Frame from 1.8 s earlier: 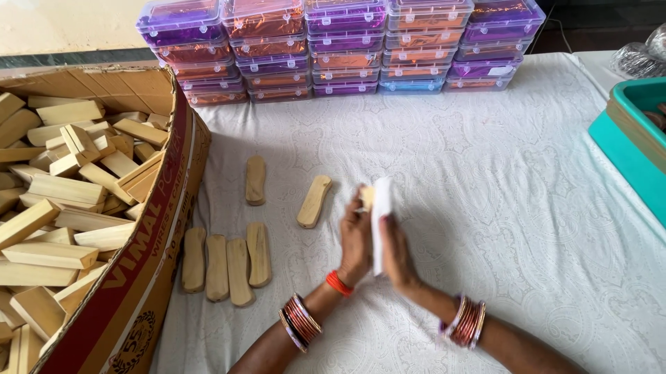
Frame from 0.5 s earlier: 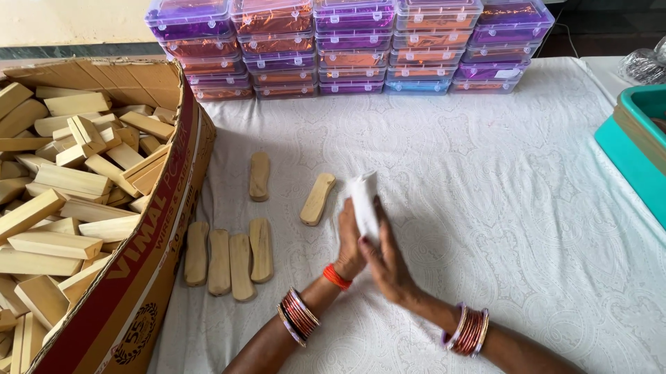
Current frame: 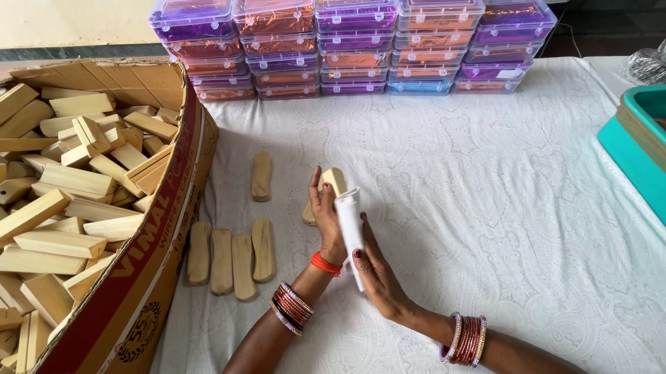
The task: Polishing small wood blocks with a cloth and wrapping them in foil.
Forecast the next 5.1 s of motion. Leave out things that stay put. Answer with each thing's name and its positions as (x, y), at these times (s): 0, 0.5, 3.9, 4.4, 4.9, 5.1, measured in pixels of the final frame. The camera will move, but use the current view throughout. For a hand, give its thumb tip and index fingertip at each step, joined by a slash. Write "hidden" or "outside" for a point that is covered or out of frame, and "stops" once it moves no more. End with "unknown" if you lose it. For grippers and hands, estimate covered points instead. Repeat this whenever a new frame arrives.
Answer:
white cloth: (352, 234) (403, 207) hidden hidden hidden hidden
small shaped wood block: (336, 192) (392, 226) (334, 226) stops
orange and silver foil sheet: hidden hidden outside outside outside (196, 271)
left hand: (328, 188)/(326, 173) (383, 222)/(390, 199) outside unknown
right hand: (361, 254)/(366, 220) (412, 205)/(393, 202) unknown

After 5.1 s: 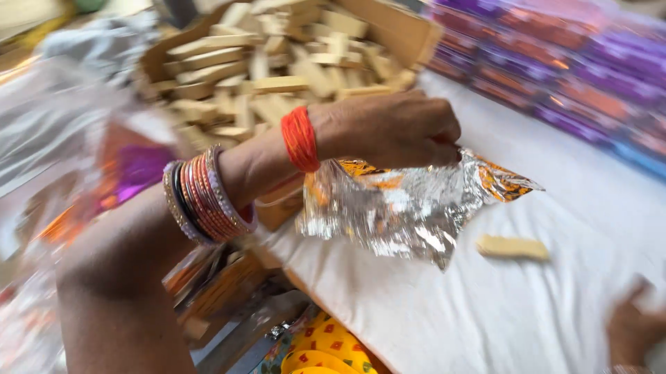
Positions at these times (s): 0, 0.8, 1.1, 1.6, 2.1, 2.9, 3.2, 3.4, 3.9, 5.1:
small shaped wood block: (513, 248) (513, 248) (513, 248) (513, 248) (513, 248) (513, 248) (513, 248) outside (641, 227) (541, 242)
orange and silver foil sheet: (401, 206) (476, 228) (500, 227) (522, 266) (509, 272) (522, 271) (515, 278) stops
left hand: (456, 156)/(422, 159) (493, 159)/(485, 175) (490, 167)/(500, 178) (500, 215)/(493, 217) (523, 263)/(539, 233) (521, 284)/(538, 246) (539, 284)/(552, 254) (541, 284)/(555, 257) (537, 285)/(552, 256) (488, 218)/(500, 215)
right hand: (593, 258)/(612, 248) (492, 253)/(496, 233) (542, 291)/(554, 270) (547, 266)/(568, 227) (529, 290)/(543, 260) (542, 351)/(543, 310) (645, 336)/(660, 303) (660, 336)/outside (634, 256)/(633, 229) (530, 264)/(536, 235)

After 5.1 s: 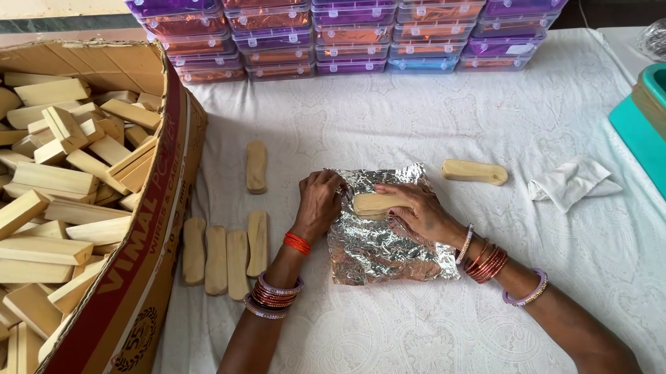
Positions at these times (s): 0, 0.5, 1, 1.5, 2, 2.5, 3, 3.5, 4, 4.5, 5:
small shaped wood block: (475, 171) (463, 171) (410, 181) (374, 202) (387, 196) (392, 189) (389, 188) (388, 206) stops
left hand: (335, 194)/(343, 185) (343, 184)/(341, 180) (344, 179)/(339, 182) (346, 181)/(342, 186) (374, 215)/(364, 178) (370, 211)/(368, 183) (368, 207)/(363, 175) (346, 182)/(333, 167) (341, 187)/(337, 178) (353, 193)/(355, 182) (340, 175)/(351, 170)
right hand: (389, 214)/(377, 188) (468, 183)/(470, 151) (422, 198)/(412, 169) (390, 218)/(381, 177) (409, 217)/(401, 177) (415, 212)/(405, 179) (415, 210)/(408, 174) (419, 177)/(415, 158) (430, 187)/(428, 179) (410, 211)/(404, 183) (413, 213)/(403, 200)

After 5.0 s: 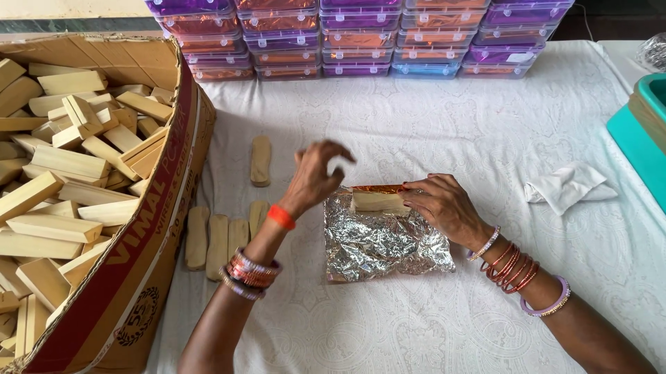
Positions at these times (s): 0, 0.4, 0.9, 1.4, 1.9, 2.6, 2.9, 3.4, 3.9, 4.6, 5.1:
small shaped wood block: (379, 201) (379, 201) (379, 201) (379, 201) (379, 201) (379, 201) (379, 201) (388, 198) (394, 215) hidden hidden
left hand: (341, 171)/(352, 167) (377, 191)/(374, 183) (333, 190)/(343, 163) (308, 168)/(307, 164) (390, 192)/(391, 173) (386, 194)/(385, 166) (387, 195)/(386, 167) (388, 197)/(387, 167) (388, 211)/(385, 174) (389, 231)/(385, 203) (386, 232)/(383, 200)
right hand: (411, 210)/(402, 197) (413, 208)/(404, 199) (412, 208)/(404, 196) (414, 208)/(405, 196) (420, 207)/(410, 197) (435, 194)/(435, 182) (433, 200)/(428, 194) (388, 282)/(375, 274) (393, 302)/(373, 279) (405, 312)/(392, 294) (405, 232)/(396, 195)

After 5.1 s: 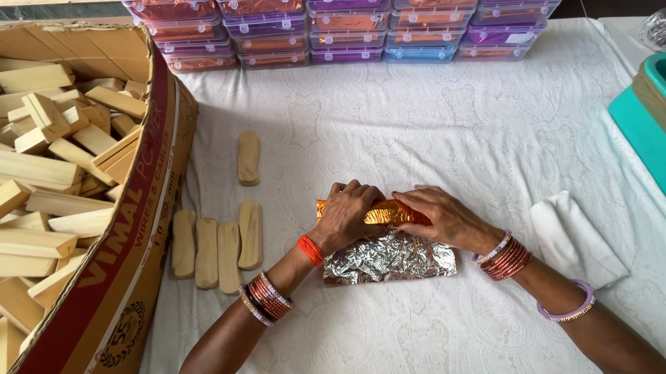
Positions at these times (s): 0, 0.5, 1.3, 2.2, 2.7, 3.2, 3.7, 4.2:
orange and silver foil sheet: (386, 237) (386, 236) (385, 239) (389, 240) (381, 240) (381, 243) (385, 246) (389, 251)
left hand: (383, 235)/(379, 202) (372, 234)/(374, 195) (374, 239)/(370, 213) (371, 246)/(371, 214) (374, 255)/(371, 216) (383, 258)/(372, 214) (376, 249)/(360, 242) (377, 272)/(365, 238)
right hand: (403, 235)/(393, 197) (400, 235)/(393, 200) (402, 234)/(397, 205) (462, 223)/(468, 175) (400, 244)/(391, 215) (398, 244)/(392, 223) (400, 250)/(397, 232) (404, 247)/(394, 218)

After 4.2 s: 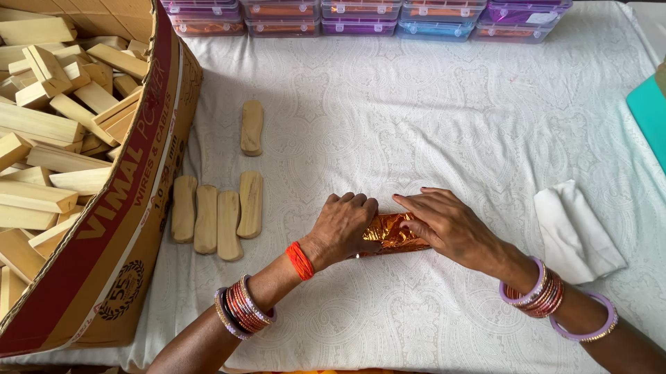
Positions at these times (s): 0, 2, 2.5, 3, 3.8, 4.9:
orange and silver foil sheet: (390, 233) (396, 244) (396, 245) (395, 246) (408, 251) (408, 182)
clear lilac plastic box: hidden hidden hidden outside (408, 153) (398, 164)
left hand: (376, 253)/(366, 219) (374, 271)/(384, 240) (373, 270)/(385, 240) (375, 270)/(388, 238) (375, 270)/(384, 232) (394, 205)/(399, 163)

